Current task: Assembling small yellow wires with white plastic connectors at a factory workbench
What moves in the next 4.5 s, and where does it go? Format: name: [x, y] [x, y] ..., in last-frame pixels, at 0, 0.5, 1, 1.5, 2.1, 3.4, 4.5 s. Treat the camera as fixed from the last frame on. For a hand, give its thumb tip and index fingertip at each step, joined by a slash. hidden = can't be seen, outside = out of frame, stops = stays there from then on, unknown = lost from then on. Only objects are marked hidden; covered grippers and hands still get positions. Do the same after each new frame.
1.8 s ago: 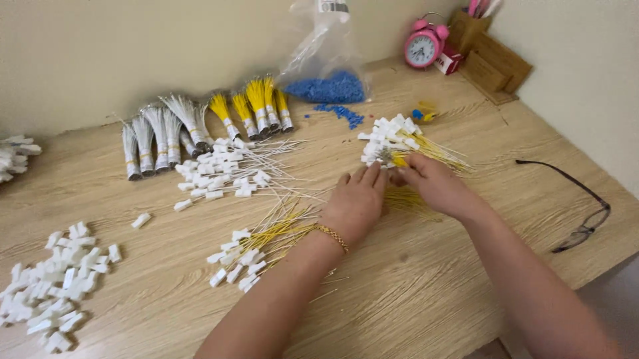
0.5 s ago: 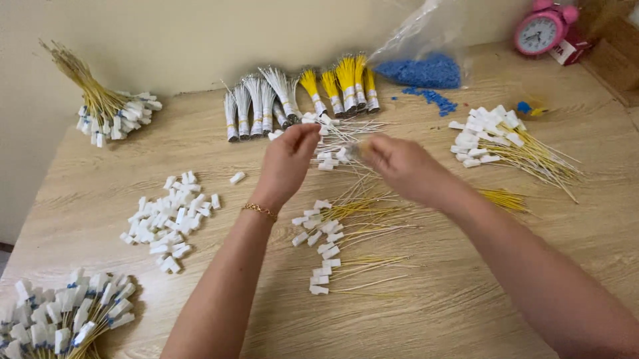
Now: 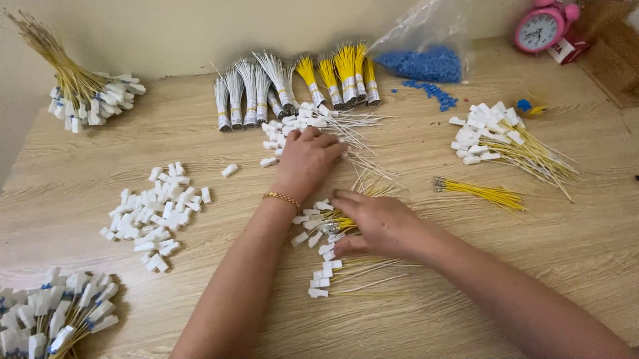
bundle of yellow wires: [343, 221] [444, 160] [460, 173] [349, 207] [474, 184] [538, 156] [540, 171]
bunch of white connectors with yellow and white wires: [337, 251] [337, 251] [337, 251] [337, 251] [377, 246] [474, 248] [491, 169]
left hand: [339, 156]/[343, 151] [313, 164]/[312, 161] [323, 171]/[328, 162] [351, 145]/[348, 142] [377, 266]/[362, 188] [463, 253]/[460, 249] [483, 195]/[478, 164]
right hand: [336, 254]/[331, 202] [427, 174]/[440, 163] [445, 183]/[458, 168] [359, 214]/[358, 207] [462, 202]/[469, 171] [524, 166]/[532, 167] [532, 171]/[540, 196]

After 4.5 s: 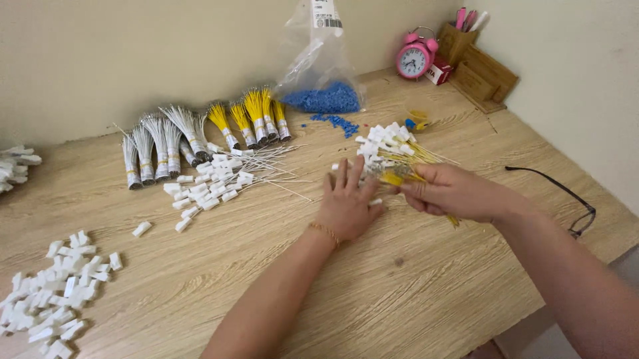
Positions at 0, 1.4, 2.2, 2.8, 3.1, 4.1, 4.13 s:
bundle of yellow wires: [407, 182] [391, 160] [467, 148] [298, 225] [301, 176] [248, 197] [249, 196]
bundle of yellow wires: hidden [365, 245] [374, 253] [318, 259] stops
white connector with wire: hidden hidden hidden hidden [189, 205] [149, 211] [144, 207]
left hand: [382, 207]/[375, 181] [336, 240]/[339, 243] [358, 256]/[359, 255] [272, 190]/[294, 176] [197, 202]/[200, 195] [172, 212]/[160, 205] [166, 210]/[153, 202]
right hand: [401, 183]/[413, 203] [374, 165]/[392, 180] [466, 116]/[458, 121] [298, 235]/[297, 240] [283, 179]/[293, 191] [234, 202]/[244, 213] [234, 202]/[243, 212]

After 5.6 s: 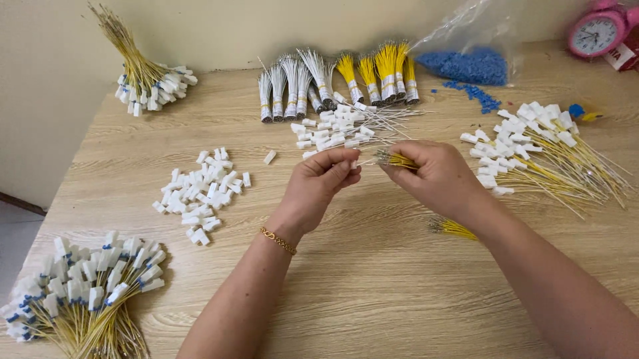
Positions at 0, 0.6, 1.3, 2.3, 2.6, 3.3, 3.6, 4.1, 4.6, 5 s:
bundle of yellow wires: [401, 161] [395, 169] [385, 175] [412, 143] [403, 153] [400, 163] [404, 156] [400, 162] [396, 166] [387, 171]
white connector with wire: [353, 165] [357, 172] [356, 177] [332, 211] stops
white connector with wire: hidden hidden hidden [310, 151] [335, 158] [365, 169] [355, 165] [359, 167] [361, 171] [359, 174]
left hand: [349, 162]/[356, 153] [360, 175]/[360, 157] [365, 178]/[365, 163] [310, 157]/[307, 150] [342, 168]/[342, 152] [363, 171]/[364, 168] [353, 166]/[354, 156] [352, 167]/[356, 158] [354, 170]/[359, 164] [357, 170]/[359, 165]
right hand: [389, 171]/[383, 160] [387, 177]/[377, 166] [382, 183]/[376, 174] [390, 155]/[398, 159] [378, 159]/[383, 160] [375, 169]/[382, 171] [385, 170]/[391, 173] [383, 170]/[383, 161] [385, 174]/[384, 173] [384, 181]/[380, 168]

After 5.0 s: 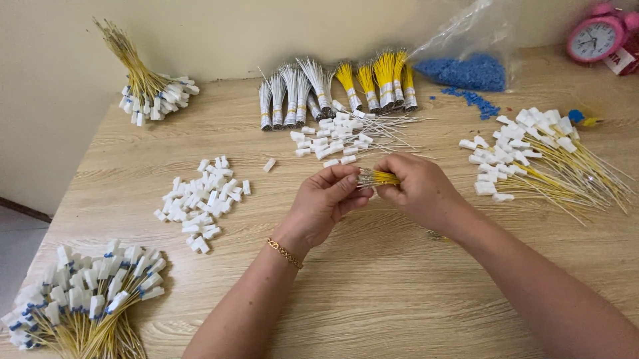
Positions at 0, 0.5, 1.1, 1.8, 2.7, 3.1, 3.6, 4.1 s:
bundle of yellow wires: [385, 178] [381, 183] [462, 137] [414, 148] [387, 175] stops
white connector with wire: [357, 182] [358, 185] [334, 194] [348, 200] stops
white connector with wire: hidden hidden hidden [324, 136] [358, 174] [352, 175] [357, 179] [360, 179]
left hand: [355, 177]/[357, 172] [356, 181]/[357, 177] [341, 192]/[341, 186] [334, 154]/[333, 147] [360, 176]/[361, 175] [345, 173]/[346, 160] [353, 178]/[352, 163] [352, 179]/[349, 166]
right hand: [382, 188]/[378, 176] [381, 194]/[378, 183] [443, 119]/[431, 129] [396, 160]/[404, 163] [370, 184]/[370, 181] [388, 182]/[382, 177] stops

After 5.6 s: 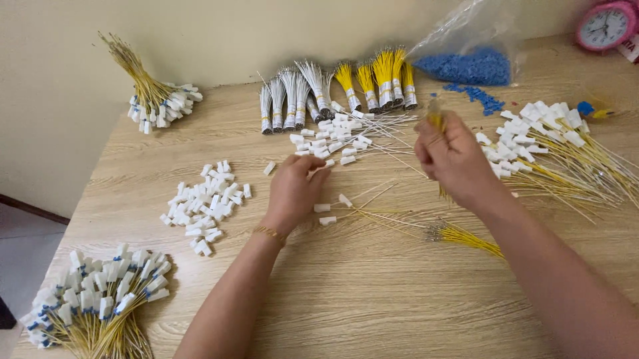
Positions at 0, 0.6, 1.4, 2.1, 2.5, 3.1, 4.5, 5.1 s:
bundle of yellow wires: [438, 135] [397, 148] [378, 160] [384, 163] [385, 165] [378, 171] [419, 141] [370, 164]
white connector with wire: [326, 163] [310, 149] [346, 164] [349, 170] [351, 173] [352, 176] [308, 224] hidden
left hand: [327, 170]/[322, 163] [315, 156]/[310, 142] [343, 170]/[345, 172] [342, 174]/[345, 164] [342, 174]/[347, 161] [344, 177]/[346, 163] [344, 169]/[339, 158] [353, 177]/[351, 166]
right hand: [425, 120]/[417, 131] [386, 162]/[390, 165] [362, 172]/[364, 176] [371, 175]/[374, 172] [373, 175]/[373, 169] [370, 181]/[363, 175] [407, 136]/[408, 149] [366, 166]/[377, 184]

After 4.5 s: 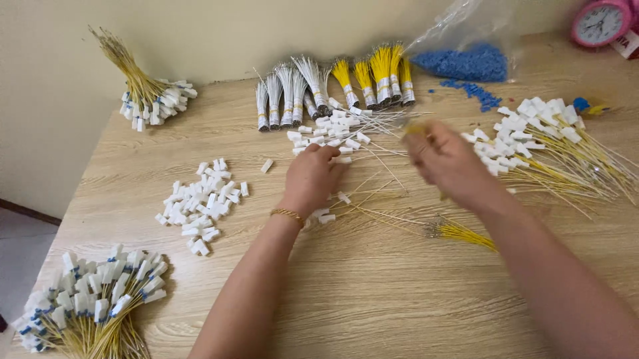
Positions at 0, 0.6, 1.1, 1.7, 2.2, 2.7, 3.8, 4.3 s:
bundle of yellow wires: [421, 138] [372, 162] [373, 156] [387, 150] [392, 159] [388, 161] [461, 122] [424, 139]
white connector with wire: [340, 160] [346, 166] [354, 168] [357, 166] [352, 167] [355, 171] [338, 186] hidden
left hand: [343, 167]/[338, 156] [354, 175]/[351, 163] [352, 169]/[355, 169] [356, 167]/[360, 171] [347, 165]/[349, 160] [347, 166]/[353, 160] [341, 191]/[346, 184] [348, 156]/[343, 149]
right hand: [409, 133]/[410, 146] [367, 164]/[379, 182] [376, 159]/[373, 168] [377, 152]/[378, 166] [375, 171]/[378, 173] [375, 170]/[375, 168] [448, 98]/[438, 109] [405, 140]/[404, 145]

